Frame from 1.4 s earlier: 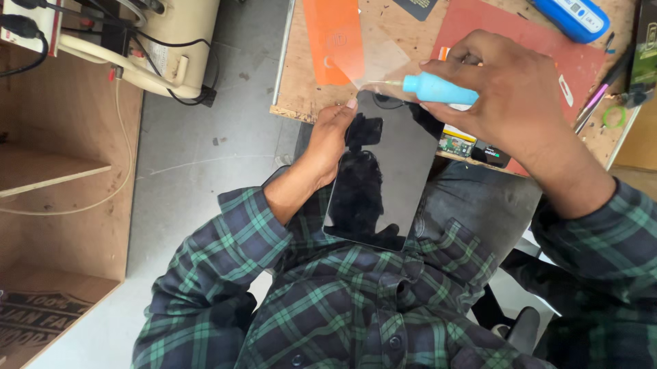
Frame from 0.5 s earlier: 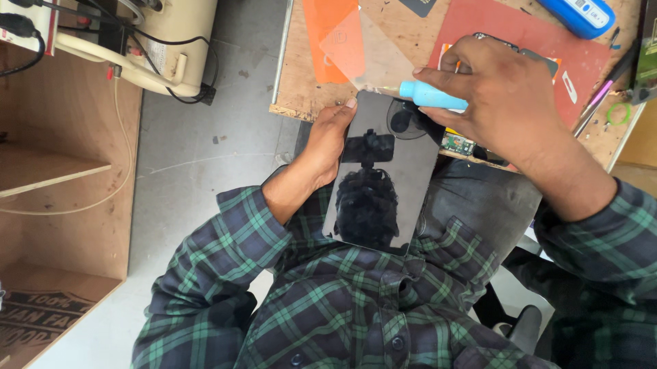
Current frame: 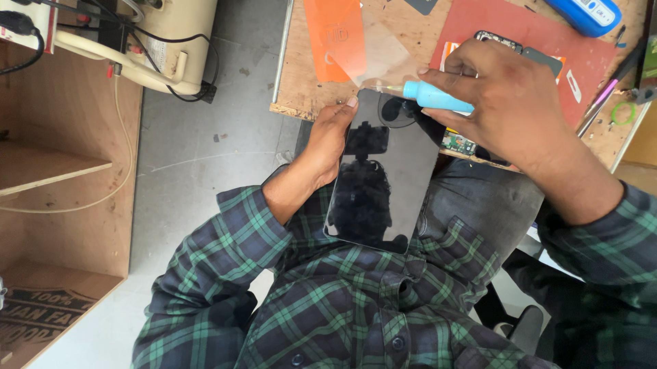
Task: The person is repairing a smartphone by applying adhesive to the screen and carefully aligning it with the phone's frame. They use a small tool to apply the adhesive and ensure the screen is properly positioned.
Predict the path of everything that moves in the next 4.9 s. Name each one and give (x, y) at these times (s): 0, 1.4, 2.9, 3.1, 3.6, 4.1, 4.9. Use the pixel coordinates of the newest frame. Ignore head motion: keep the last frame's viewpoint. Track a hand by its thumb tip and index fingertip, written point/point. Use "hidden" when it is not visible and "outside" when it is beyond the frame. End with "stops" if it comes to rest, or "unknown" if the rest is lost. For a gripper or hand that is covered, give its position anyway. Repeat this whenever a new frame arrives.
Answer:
black tablet: (383, 171) (388, 172) (389, 172) (388, 173) (387, 173) (383, 146) (392, 182)
light blue needle-tip bottle: (441, 97) (498, 83) (451, 99) (444, 99) (455, 98) (606, 77) (467, 97)
clear plastic sheet: (364, 49) (374, 49) (379, 53) (378, 54) (378, 53) (337, 13) (364, 44)
left hand: (352, 103)/(362, 113) (358, 99)/(365, 113) (361, 102)/(374, 115) (361, 100)/(372, 115) (356, 102)/(372, 116) (342, 81)/(364, 85) (356, 104)/(378, 116)
right hand: (432, 116)/(424, 77) (467, 98)/(492, 60) (435, 120)/(444, 85) (432, 124)/(436, 87) (454, 117)/(458, 89) (628, 114)/(619, 44) (441, 119)/(457, 86)

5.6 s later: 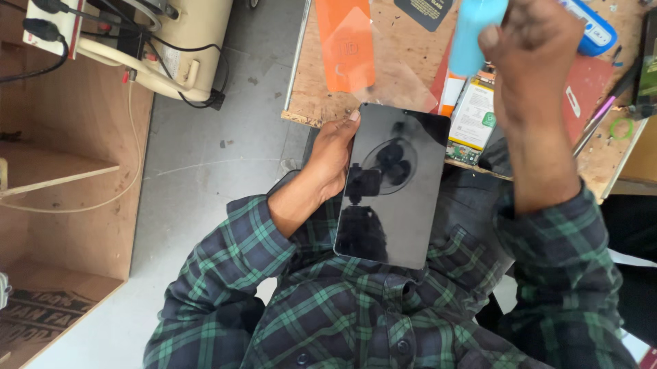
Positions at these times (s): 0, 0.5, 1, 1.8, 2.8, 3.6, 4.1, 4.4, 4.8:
black tablet: (392, 187) (380, 191) (379, 191) (385, 194) (406, 204) (425, 215) (428, 215) (429, 214) (410, 228)
clear plastic sheet: (378, 67) (374, 81) (367, 73) (379, 83) (408, 78) (424, 73) (456, 69) (452, 79) (521, 133)
left hand: (355, 112)/(379, 120) (342, 120)/(358, 133) (344, 119)/(356, 133) (352, 122)/(370, 135) (378, 130)/(397, 144) (397, 150)/(412, 171) (397, 151)/(405, 175) (399, 149)/(403, 171) (433, 171)/(417, 190)
right hand: (484, 30)/outside outside (396, 80)/(387, 40) (409, 124)/(419, 68) (422, 117)/(426, 112) (439, 137)/(444, 134) (456, 143)/(463, 141) (452, 138)/(459, 132) (482, 172)/(484, 169)

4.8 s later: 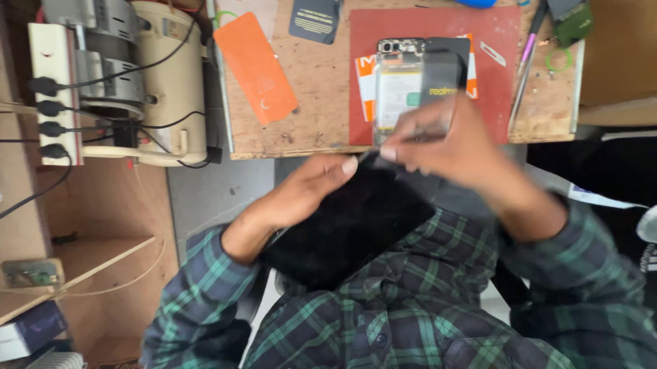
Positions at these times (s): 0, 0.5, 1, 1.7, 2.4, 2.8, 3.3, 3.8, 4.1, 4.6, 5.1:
black tablet: (349, 223) (356, 259) (360, 258) (360, 262) (365, 259) (365, 263) (368, 257) (368, 256) (362, 248) (363, 177) (370, 189)
clear plastic sheet: (411, 108) (440, 198) (452, 208) (441, 205) (434, 190) (406, 203) (414, 193) (404, 188) (386, 183) (247, 193) (285, 182)
left hand: (347, 167)/(351, 187) (377, 205)/(372, 215) (391, 210)/(373, 227) (373, 220)/(385, 218) (376, 237)/(390, 237) (376, 243)/(406, 221) (387, 243)/(405, 232) (397, 235)/(397, 231) (374, 215)/(388, 211) (319, 165)/(325, 140) (238, 166)/(251, 123)
right hand: (390, 154)/(395, 150) (414, 214)/(415, 216) (419, 205)/(420, 202) (418, 209)/(420, 203) (413, 204)/(416, 199) (402, 212)/(400, 202) (423, 204)/(425, 201) (419, 195)/(417, 189) (474, 161)/(480, 139) (404, 166)/(401, 121) (401, 174)/(400, 151)

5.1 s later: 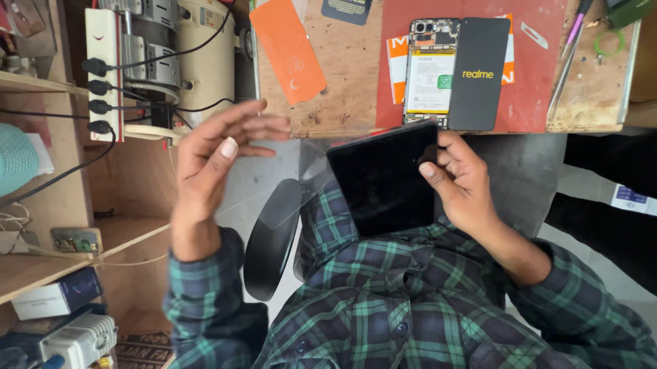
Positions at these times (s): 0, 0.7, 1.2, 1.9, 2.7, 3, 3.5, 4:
black tablet: (388, 179) (385, 188) (382, 187) (385, 188) (386, 189) (387, 186) (412, 159) (345, 221)
clear plastic sheet: (303, 169) (306, 201) (304, 187) (320, 165) (330, 172) (320, 175) (330, 109) (387, 134)
left hand: (256, 147)/(270, 105) (328, 169)/(319, 166) (319, 173)/(313, 169) (329, 177)/(312, 166) (340, 189)/(342, 154) (333, 190)/(330, 141) (283, 154)/(306, 141) (276, 184)/(298, 181)
right hand: (421, 164)/(421, 141) (415, 175)/(414, 151) (414, 176)/(414, 152) (417, 176)/(415, 154) (416, 177)/(415, 155) (418, 177)/(417, 154) (455, 156)/(458, 128) (454, 207)/(436, 175)

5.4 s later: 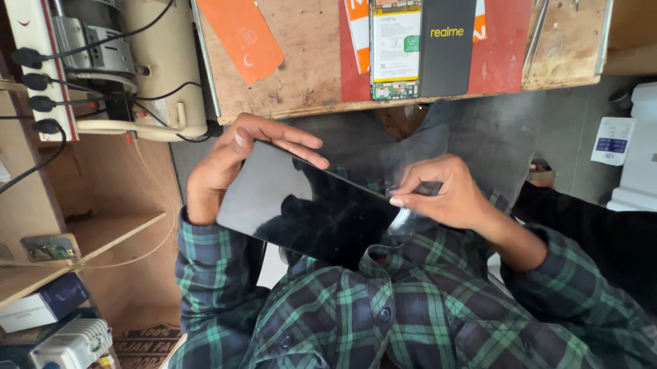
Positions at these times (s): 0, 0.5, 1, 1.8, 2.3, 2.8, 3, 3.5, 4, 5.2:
black tablet: (306, 207) (310, 208) (316, 203) (321, 201) (322, 202) (327, 202) (322, 207) (320, 208) (306, 214) (280, 206)
clear plastic sheet: (413, 176) (407, 180) (412, 171) (391, 165) (386, 159) (383, 157) (383, 179) (388, 154) (386, 169) (354, 155)
left hand: (240, 136)/(313, 143) (240, 139)/(314, 147) (237, 134)/(312, 147) (249, 133)/(320, 148) (261, 131)/(325, 149) (266, 130)/(330, 149) (250, 140)/(326, 152) (248, 140)/(320, 154) (250, 142)/(302, 148) (229, 130)/(272, 148)
right hand: (394, 198)/(401, 195) (396, 201)/(400, 199) (398, 198)/(401, 197) (389, 193)/(392, 192) (384, 190)/(391, 192) (384, 188)/(392, 187) (391, 198)/(394, 191) (389, 204)/(393, 200) outside (425, 214)/(422, 176)

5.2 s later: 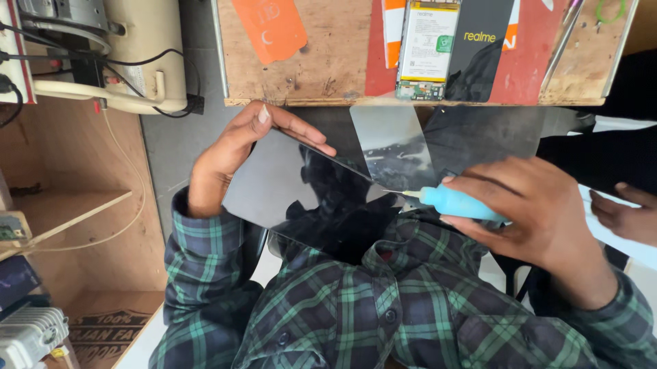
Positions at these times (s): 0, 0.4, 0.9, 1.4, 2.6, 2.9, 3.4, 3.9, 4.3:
black tablet: (308, 199) (311, 201) (303, 197) (306, 199) (314, 204) (315, 206) (323, 211) stops
light blue needle-tip bottle: (464, 203) (454, 202) (462, 92) hidden hidden hidden hidden hidden hidden
clear plastic sheet: (392, 152) (392, 156) (388, 152) (384, 156) (401, 160) (413, 170) (405, 160) (401, 157) (412, 163)
left hand: (262, 112)/(300, 136) (266, 103)/(314, 143) (281, 105)/(308, 134) (281, 106)/(309, 129) (310, 119)/(315, 138) (314, 123)/(319, 141) (329, 124)/(334, 136) (334, 123)/(336, 136) (333, 122)/(336, 143)
right hand: (446, 215)/(451, 177) (444, 214)/(446, 179) (461, 122)/(469, 58) unknown

